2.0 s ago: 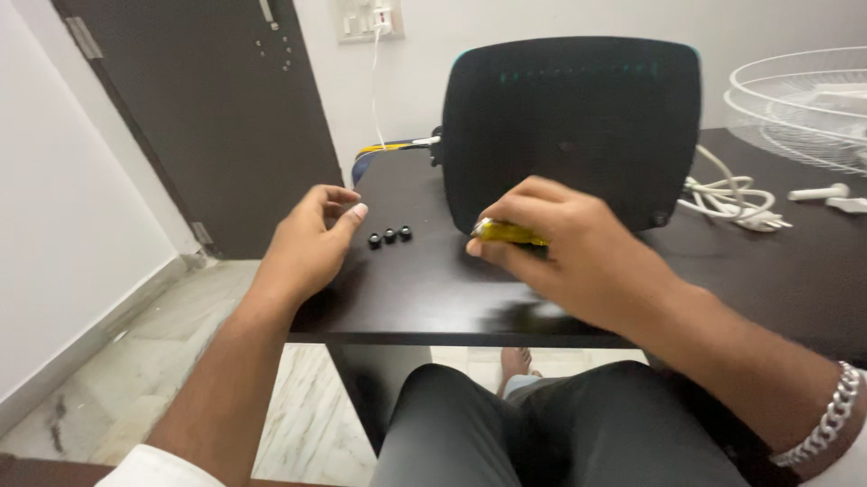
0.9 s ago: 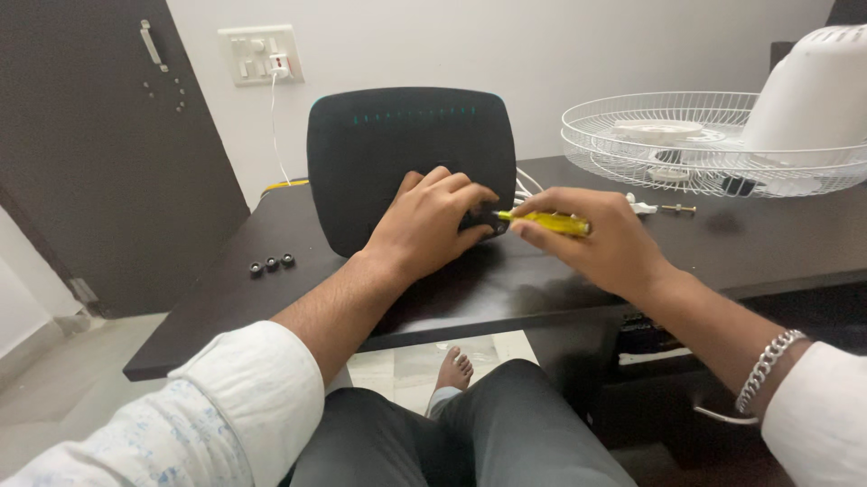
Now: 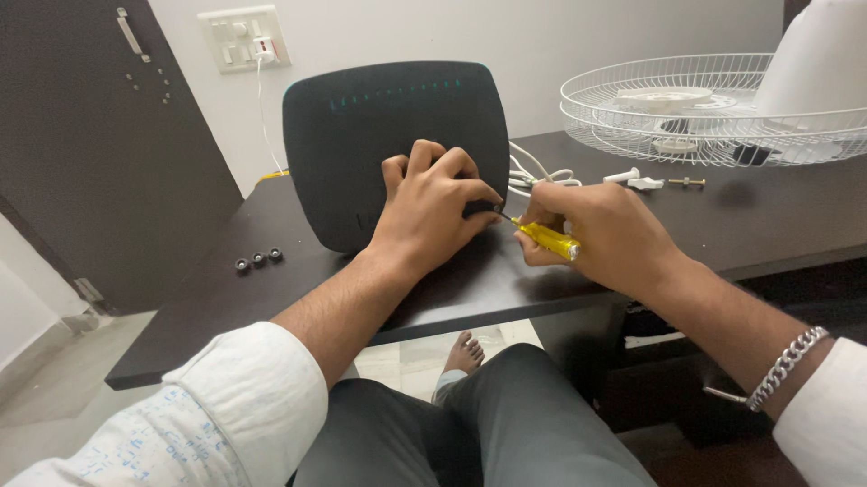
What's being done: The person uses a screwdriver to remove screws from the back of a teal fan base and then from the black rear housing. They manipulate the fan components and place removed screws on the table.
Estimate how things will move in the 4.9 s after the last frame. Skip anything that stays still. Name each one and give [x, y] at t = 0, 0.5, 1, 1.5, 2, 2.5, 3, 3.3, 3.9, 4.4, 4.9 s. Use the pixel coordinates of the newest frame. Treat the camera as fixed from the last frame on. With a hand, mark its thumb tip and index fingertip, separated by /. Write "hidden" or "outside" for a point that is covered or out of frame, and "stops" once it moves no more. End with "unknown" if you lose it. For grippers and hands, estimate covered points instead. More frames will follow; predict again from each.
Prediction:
black rounded rectangular fan base: [396, 154] [395, 155] [399, 154] [400, 150] [400, 154] [405, 157] stops
yellow-handled screwdriver: [540, 234] [537, 229] [532, 229] [528, 232] [541, 221] [550, 211] [557, 210] [557, 208] [548, 211] [540, 214] [542, 203]
left hand: [493, 224]/[493, 208] [494, 223]/[491, 207] [497, 221]/[495, 213] [494, 224]/[493, 209] [386, 66]/[351, 20] [390, 76]/[346, 73] [391, 75]/[347, 74] stops
right hand: [518, 242]/[539, 223] [512, 240]/[535, 219] [511, 241]/[523, 216] [507, 250]/[514, 224] [519, 229]/[526, 205] [538, 213]/[541, 201] [549, 210]/[547, 205] [562, 192]/[554, 214] [541, 222]/[536, 207] [549, 205]/[556, 229] [546, 217]/[538, 213]

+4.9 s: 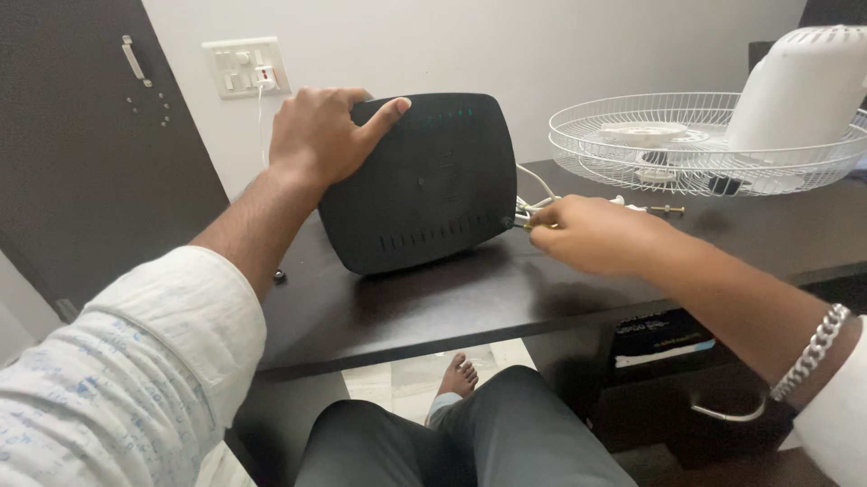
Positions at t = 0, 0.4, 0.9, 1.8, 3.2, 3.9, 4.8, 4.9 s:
yellow-handled screwdriver: [545, 227] [533, 228] [553, 237] [537, 233] [539, 222] [528, 218] [538, 224] [540, 225]
right hand: [549, 240]/[541, 237] [538, 237]/[547, 241] [544, 227]/[541, 245] [550, 234]/[552, 239] [540, 229]/[558, 232] [545, 216]/[514, 211] [540, 204]/[571, 211] [544, 212]/[562, 238]

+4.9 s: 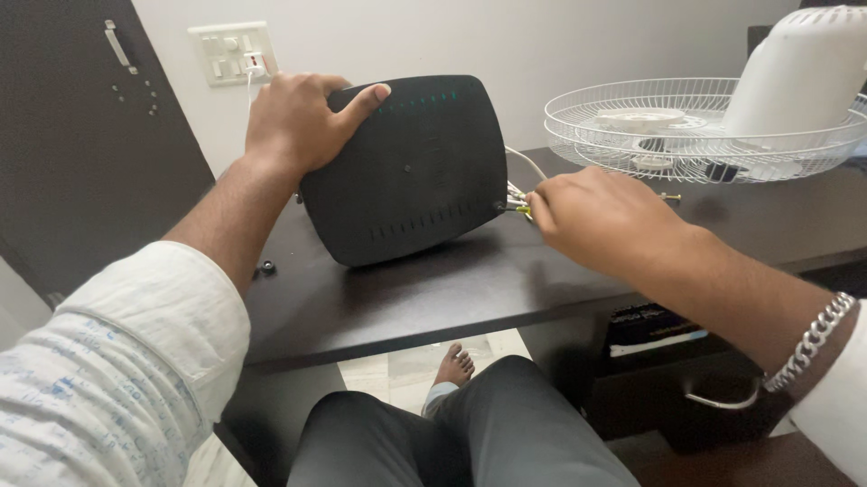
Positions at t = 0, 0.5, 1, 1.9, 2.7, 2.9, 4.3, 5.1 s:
yellow-handled screwdriver: [530, 212] [525, 207] [532, 198] [537, 193] [541, 197] [543, 196] [537, 230] [553, 176]
right hand: [534, 199]/[552, 226] [524, 214]/[530, 196] [511, 205]/[530, 185] [542, 187]/[546, 174] [549, 200]/[530, 162] [544, 206]/[534, 161] [536, 248]/[536, 246] [517, 212]/[534, 183]

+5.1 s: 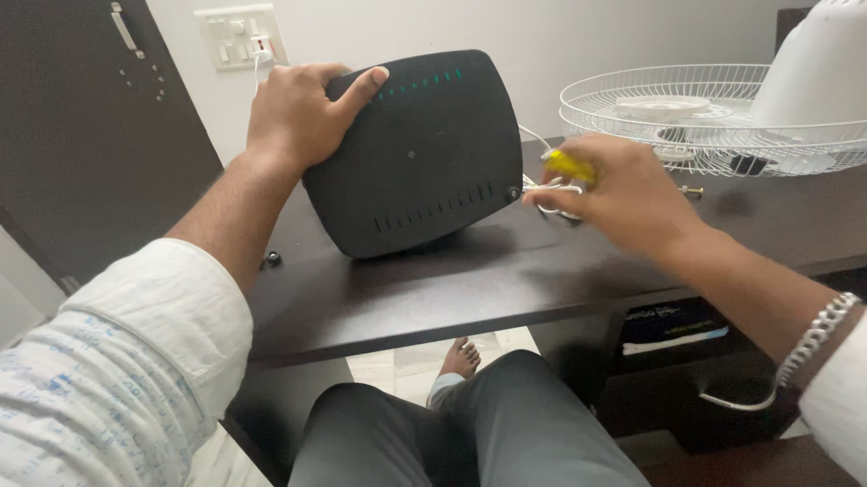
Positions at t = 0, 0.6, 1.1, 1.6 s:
yellow-handled screwdriver: [570, 166] [545, 197] [595, 141] [575, 187]
left hand: [384, 77]/[350, 82] [385, 79]/[354, 92] [402, 100]/[373, 58] [510, 245]/[517, 200]
right hand: [532, 203]/[550, 173] [518, 215]/[525, 192] [572, 144]/[560, 145] [537, 190]/[551, 188]

